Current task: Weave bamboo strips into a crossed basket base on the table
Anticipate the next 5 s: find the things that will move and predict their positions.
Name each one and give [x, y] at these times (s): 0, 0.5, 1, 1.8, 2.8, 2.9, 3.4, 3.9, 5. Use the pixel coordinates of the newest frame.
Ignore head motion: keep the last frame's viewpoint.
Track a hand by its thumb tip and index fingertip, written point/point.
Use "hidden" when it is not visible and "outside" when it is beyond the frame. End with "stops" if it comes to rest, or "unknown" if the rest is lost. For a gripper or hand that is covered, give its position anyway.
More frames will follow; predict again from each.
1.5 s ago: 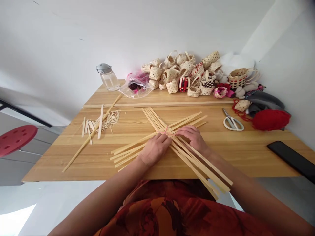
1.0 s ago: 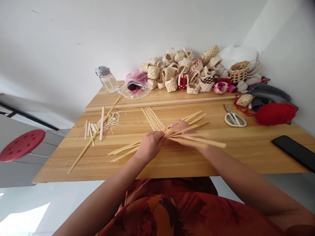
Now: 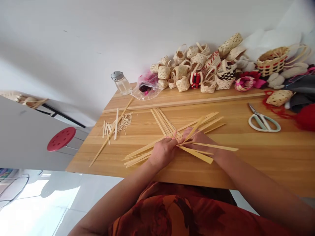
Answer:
woven bamboo strip lattice: [176, 138] [176, 136] [177, 138] [177, 138] [175, 138] [175, 137] [176, 139] [177, 135] [170, 119]
thin red thread: [176, 136] [176, 136] [176, 137] [177, 138] [175, 138] [175, 137] [176, 139] [178, 134] [172, 116]
left hand: [175, 145]/[177, 147] [173, 144]/[177, 144] [175, 144]/[178, 147] [175, 148]/[178, 148] [174, 151]/[181, 149] [174, 152]/[182, 145] [171, 147]/[170, 136] [175, 151]/[179, 133] [169, 128]/[173, 130]

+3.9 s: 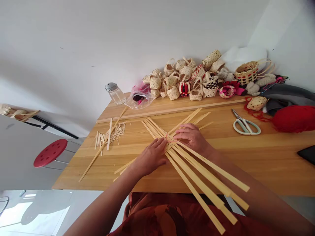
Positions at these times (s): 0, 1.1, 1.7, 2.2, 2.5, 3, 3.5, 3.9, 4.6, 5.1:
woven bamboo strip lattice: [169, 142] [159, 128] [157, 131] [157, 130] [154, 129] [152, 127] [147, 126] [150, 120] [145, 124] hidden
thin red thread: [170, 141] [161, 125] [162, 128] [164, 123] [162, 123] [161, 121] [168, 113] [156, 112] [150, 124] [257, 108]
left hand: [167, 158]/[171, 140] [157, 136]/[162, 138] [159, 136]/[160, 141] [157, 135]/[160, 138] [157, 135]/[159, 138] [153, 134]/[157, 134] [140, 135]/[145, 137] [151, 128]/[154, 131] [146, 132]/[146, 136] unknown
right hand: [177, 141]/[174, 138] [173, 121]/[172, 120] [176, 117]/[176, 120] [200, 96]/[200, 102] [202, 97]/[203, 99] [170, 117]/[173, 110] [208, 89]/[205, 99] [194, 103]/[192, 94] [177, 122]/[179, 127] [269, 97]/[270, 97]

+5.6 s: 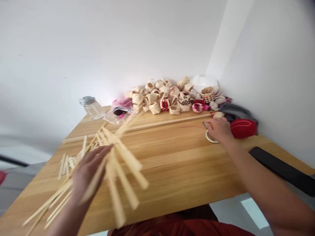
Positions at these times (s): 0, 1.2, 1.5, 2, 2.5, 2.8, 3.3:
woven bamboo strip lattice: hidden [139, 154] [137, 152] [133, 156] [129, 169] [131, 170] [86, 173]
right hand: [208, 124]/[206, 124] [132, 161]/[139, 168] [145, 157]/[150, 159] [147, 158]/[147, 159] [152, 154]/[153, 157] [144, 164]/[148, 166] [164, 145]/[167, 146]

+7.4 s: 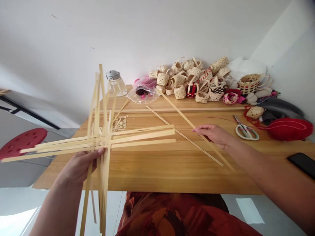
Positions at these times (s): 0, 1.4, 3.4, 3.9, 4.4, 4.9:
woven bamboo strip lattice: [100, 142] [128, 153] hidden hidden [115, 153] [136, 153]
long bamboo strip: [198, 131] [178, 143] stops
left hand: [104, 151]/[104, 151] [132, 161]/[134, 161] unknown
right hand: [193, 130]/[193, 132] [175, 137]/[179, 140] [161, 148]/[163, 149] [170, 147]/[169, 148] [179, 141]/[174, 140] [156, 159]/[158, 161]

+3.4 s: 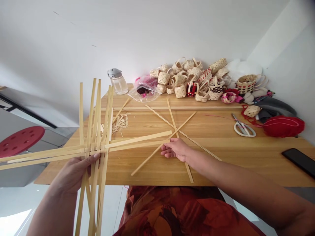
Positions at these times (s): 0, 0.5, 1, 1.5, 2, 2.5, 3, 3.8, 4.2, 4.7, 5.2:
woven bamboo strip lattice: hidden hidden [118, 149] [140, 148] [147, 162] [95, 154] [121, 156] [133, 153] [141, 156] [111, 150] [89, 155]
long bamboo strip: hidden hidden hidden hidden hidden hidden hidden hidden hidden [185, 133] [178, 140]
right hand: [163, 144]/[165, 145] [172, 143]/[171, 144] [180, 137]/[176, 136] [160, 153]/[162, 155] [177, 144]/[177, 147] [192, 137]/[190, 138] [186, 136]/[185, 135] [184, 136]/[182, 137] [172, 161]/[174, 163] [196, 135]/[198, 138] [178, 146]/[181, 147]

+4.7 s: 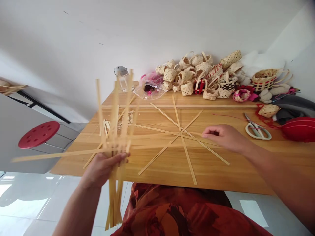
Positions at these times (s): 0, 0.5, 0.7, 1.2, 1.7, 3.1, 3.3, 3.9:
woven bamboo strip lattice: [116, 147] [96, 151] [99, 154] [112, 154] [118, 154] [131, 157] [133, 157] [137, 157]
long bamboo strip: [190, 134] [182, 140] [180, 145] [177, 145] stops
left hand: [127, 155]/[126, 154] [105, 154]/[105, 152] [109, 156]/[109, 155] [122, 157]/[122, 157] [128, 158]/[128, 159] [142, 163]/[141, 164] [144, 164]/[143, 165] [147, 166]/[145, 168]
right hand: [202, 136]/[204, 139] [182, 146]/[186, 148] [179, 148]/[182, 149] [178, 147]/[179, 148] [177, 149]/[180, 149] [175, 164]/[173, 165] [173, 167]/[173, 170] [173, 159]/[174, 165]

